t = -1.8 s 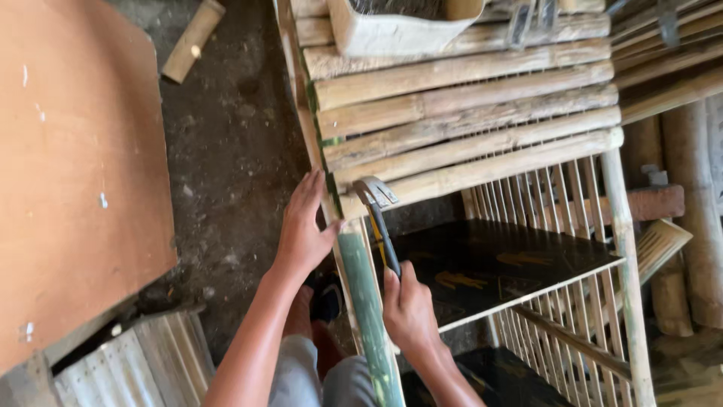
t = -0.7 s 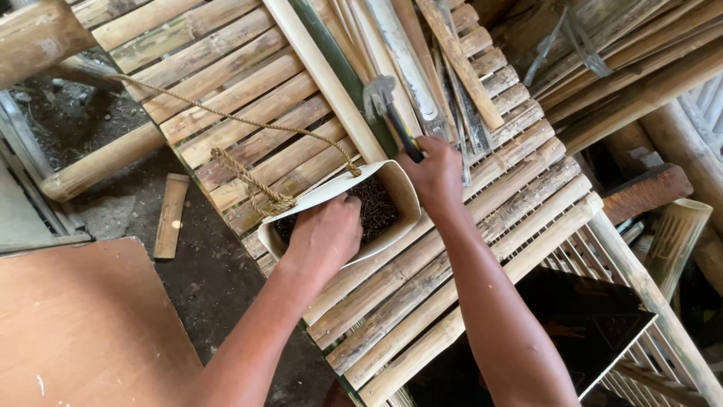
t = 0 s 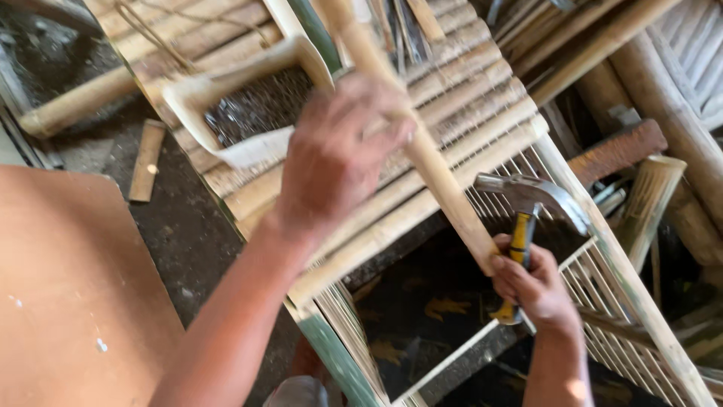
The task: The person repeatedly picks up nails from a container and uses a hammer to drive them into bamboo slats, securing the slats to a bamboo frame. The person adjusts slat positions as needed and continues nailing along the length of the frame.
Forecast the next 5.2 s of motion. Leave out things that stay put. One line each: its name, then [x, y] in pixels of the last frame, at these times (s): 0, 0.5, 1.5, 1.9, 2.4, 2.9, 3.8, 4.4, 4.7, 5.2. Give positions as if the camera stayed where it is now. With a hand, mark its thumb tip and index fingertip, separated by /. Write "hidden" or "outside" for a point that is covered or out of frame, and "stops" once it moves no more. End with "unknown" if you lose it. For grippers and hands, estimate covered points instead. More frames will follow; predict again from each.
claw hammer with yellow and black handle: [522, 237] [602, 177] [549, 135] [547, 136] [598, 173] [560, 180] [602, 199] [496, 200] [367, 218] [371, 267]
pale bamboo slat: [424, 153] [361, 179] [403, 230] [397, 239] [397, 237] [395, 237] [394, 242] [435, 228] stops
left hand: [397, 121]/[403, 127] [417, 158]/[421, 157] [415, 231]/[419, 226] [521, 147]/[525, 140] [527, 145]/[531, 140] [524, 147]/[526, 146] [512, 148]/[530, 126] [439, 161]/[447, 152] [271, 122]/[280, 109] [277, 119]/[274, 124]
right hand: [500, 260]/[495, 246] [581, 176]/[580, 178] [527, 141]/[535, 140] [525, 144]/[531, 143] [579, 199]/[597, 175] [554, 212]/[553, 222] [571, 219]/[564, 225] [482, 230]/[472, 243] [365, 266]/[359, 270] [364, 310]/[359, 315]

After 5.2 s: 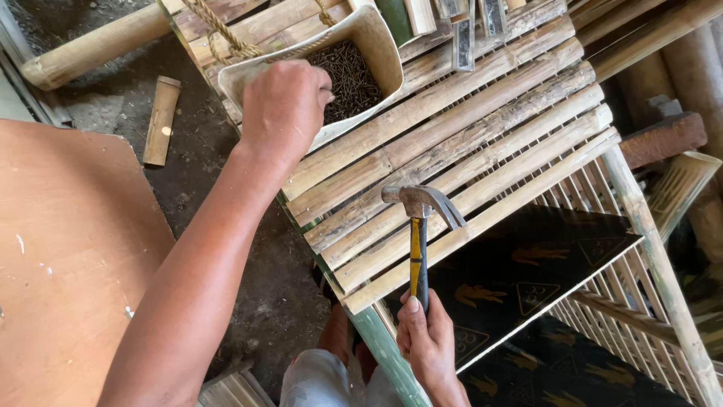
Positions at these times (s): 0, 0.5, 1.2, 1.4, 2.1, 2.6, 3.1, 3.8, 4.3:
claw hammer with yellow and black handle: [418, 254] [418, 307] [440, 333] [407, 306] [414, 329] [421, 310] [445, 228] [455, 182] [452, 188]
white plastic nail container with rope handle: [322, 81] [322, 81] [322, 81] [322, 81] [322, 81] [322, 81] [320, 77] [371, 176] [375, 185]
bundle of loose bamboo slats: [446, 20] [446, 20] [446, 20] [446, 20] [446, 20] [446, 20] [446, 20] [446, 20] outside
left hand: [329, 90]/[325, 96] [370, 239]/[366, 234] [360, 279]/[363, 277] [359, 276]/[361, 274] [368, 290]/[353, 275] [365, 297]/[342, 273] [357, 138]/[347, 99] [428, 178]/[417, 173] outside
right hand: [412, 298]/[402, 301] [423, 355]/[425, 359] [434, 383]/[436, 385] [416, 358]/[427, 363] [412, 372]/[417, 371] [420, 358]/[423, 364] [435, 273]/[442, 273] [456, 102]/[457, 98] outside

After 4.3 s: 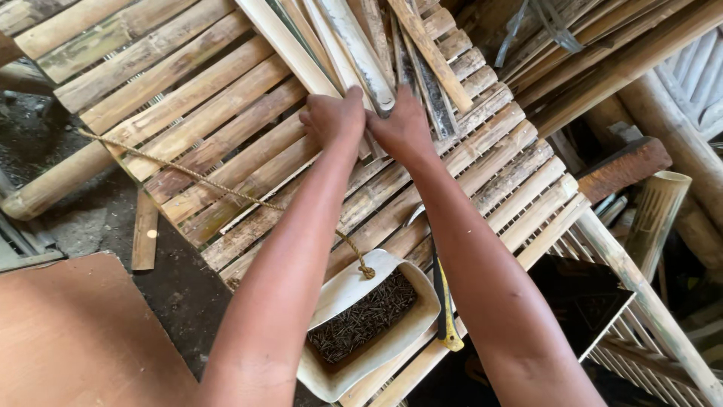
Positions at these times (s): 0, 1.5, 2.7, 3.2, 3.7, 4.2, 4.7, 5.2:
claw hammer with yellow and black handle: [441, 283] [441, 283] [502, 330] [640, 300] [593, 187] [593, 187] [589, 194] [584, 193]
speckled tan bamboo slat: [429, 51] [418, 100] [575, 230] [503, 308] [480, 316] [484, 321] [455, 301] [454, 302]
bundle of loose bamboo slats: [345, 45] [369, 112] [432, 177] stops
left hand: [356, 89]/[319, 102] [452, 193]/[444, 220] [479, 304]/[468, 267] [435, 360]/[430, 336] outside/[371, 387] outside [338, 257]/[334, 248] [341, 260]/[336, 255]
right hand: [355, 103]/[404, 73] [459, 188]/[466, 157] [516, 370]/[526, 354] [609, 310]/[611, 324] [563, 194]/[574, 188] [564, 197]/[573, 191] [563, 201]/[571, 194] [559, 203]/[566, 196]

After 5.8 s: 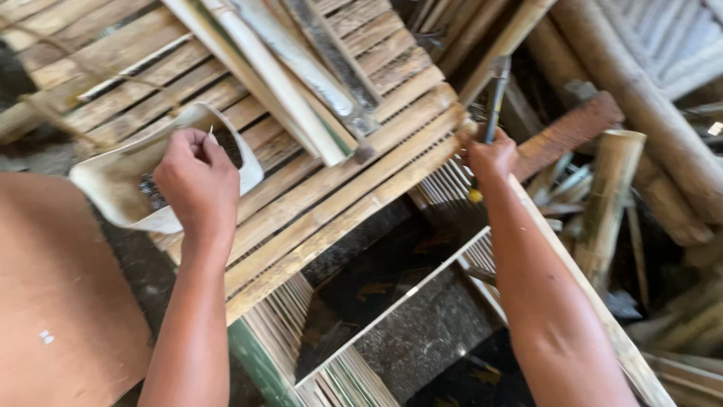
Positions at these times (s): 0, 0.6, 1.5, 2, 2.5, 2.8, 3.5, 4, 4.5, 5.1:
claw hammer with yellow and black handle: [491, 124] [484, 128] [498, 172] [511, 187] [518, 163] [501, 175] [322, 213] [407, 230] [492, 209] [495, 167]
speckled tan bamboo slat: [345, 224] [321, 234] [328, 232] [323, 233] [323, 233] [333, 229] [337, 229] stops
left hand: [208, 139]/[208, 145] [428, 128]/[426, 128] [461, 133]/[461, 133] [444, 142]/[456, 118] [446, 139]/[458, 114] [421, 157]/[432, 134] [213, 148]/[218, 154] [193, 123]/[206, 118] [435, 164]/[446, 162] [449, 122]/[457, 114]
right hand: [461, 134]/[472, 132] [456, 133]/[470, 130] [486, 213]/[484, 223] [506, 198]/[506, 200] [496, 197]/[499, 212] [488, 208]/[485, 228] [324, 255]/[330, 273] [404, 267]/[400, 284] [485, 238]/[475, 255] [491, 197]/[491, 217]

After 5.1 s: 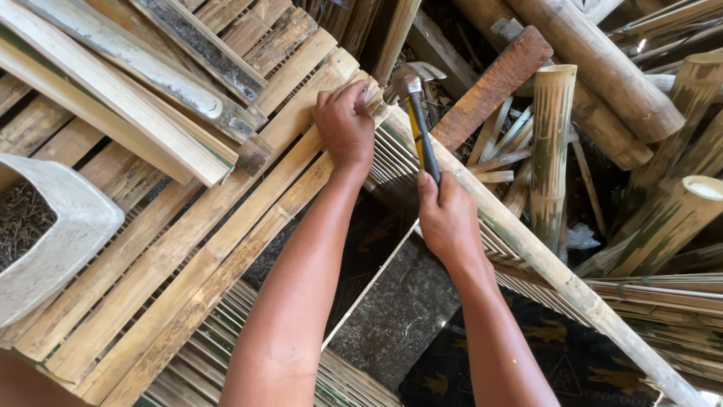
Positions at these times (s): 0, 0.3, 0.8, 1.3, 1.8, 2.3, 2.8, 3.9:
claw hammer with yellow and black handle: [421, 138] [432, 133] [503, 99] [420, 115] [335, 201] [179, 315] [209, 376] [236, 378]
speckled tan bamboo slat: [239, 258] [241, 258] [242, 256] [245, 257] [228, 268] [228, 268] [228, 268] [258, 240]
left hand: [363, 94]/[369, 82] [378, 98]/[375, 99] [358, 112]/[367, 81] [359, 107]/[362, 73] [54, 197]/[65, 182] [79, 188]/[86, 193] outside [153, 365]/[147, 362]
right hand: [423, 175]/[430, 196] [436, 184]/[436, 209] [456, 148]/[446, 166] [429, 160]/[442, 186] [340, 262]/[339, 281] [186, 373]/[202, 387] outside outside

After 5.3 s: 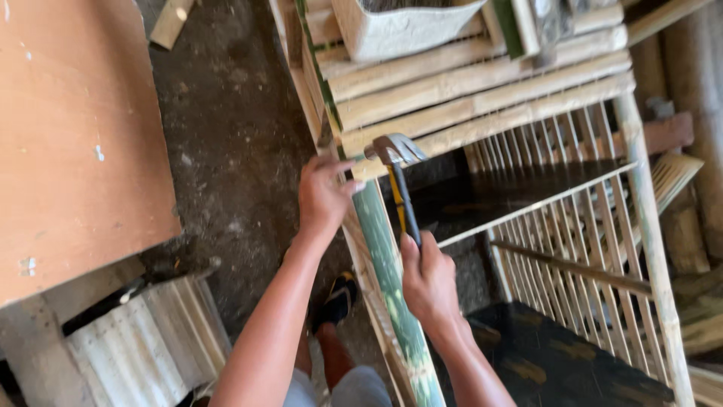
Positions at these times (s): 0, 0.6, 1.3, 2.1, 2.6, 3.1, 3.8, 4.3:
claw hammer with yellow and black handle: [402, 203] [392, 226] [519, 180] [547, 225] [564, 187] [522, 162] [504, 131] [643, 177]
smooth beige bamboo slat: hidden hidden outside [503, 50] [486, 151] [529, 125] stops
left hand: [365, 183]/[355, 159] [328, 149]/[336, 137] [494, 59]/[456, 27] [476, 207]/[459, 170] [385, 206]/[394, 174] [415, 22]/[417, 9] [407, 2]/[400, 0] [616, 90]/[619, 86]
right hand: [406, 238]/[411, 253] [393, 264]/[395, 278] [489, 173]/[480, 182] [527, 213]/[509, 213] [542, 176]/[528, 182] [494, 160]/[484, 165] [483, 134]/[484, 133] [629, 186]/[611, 191]

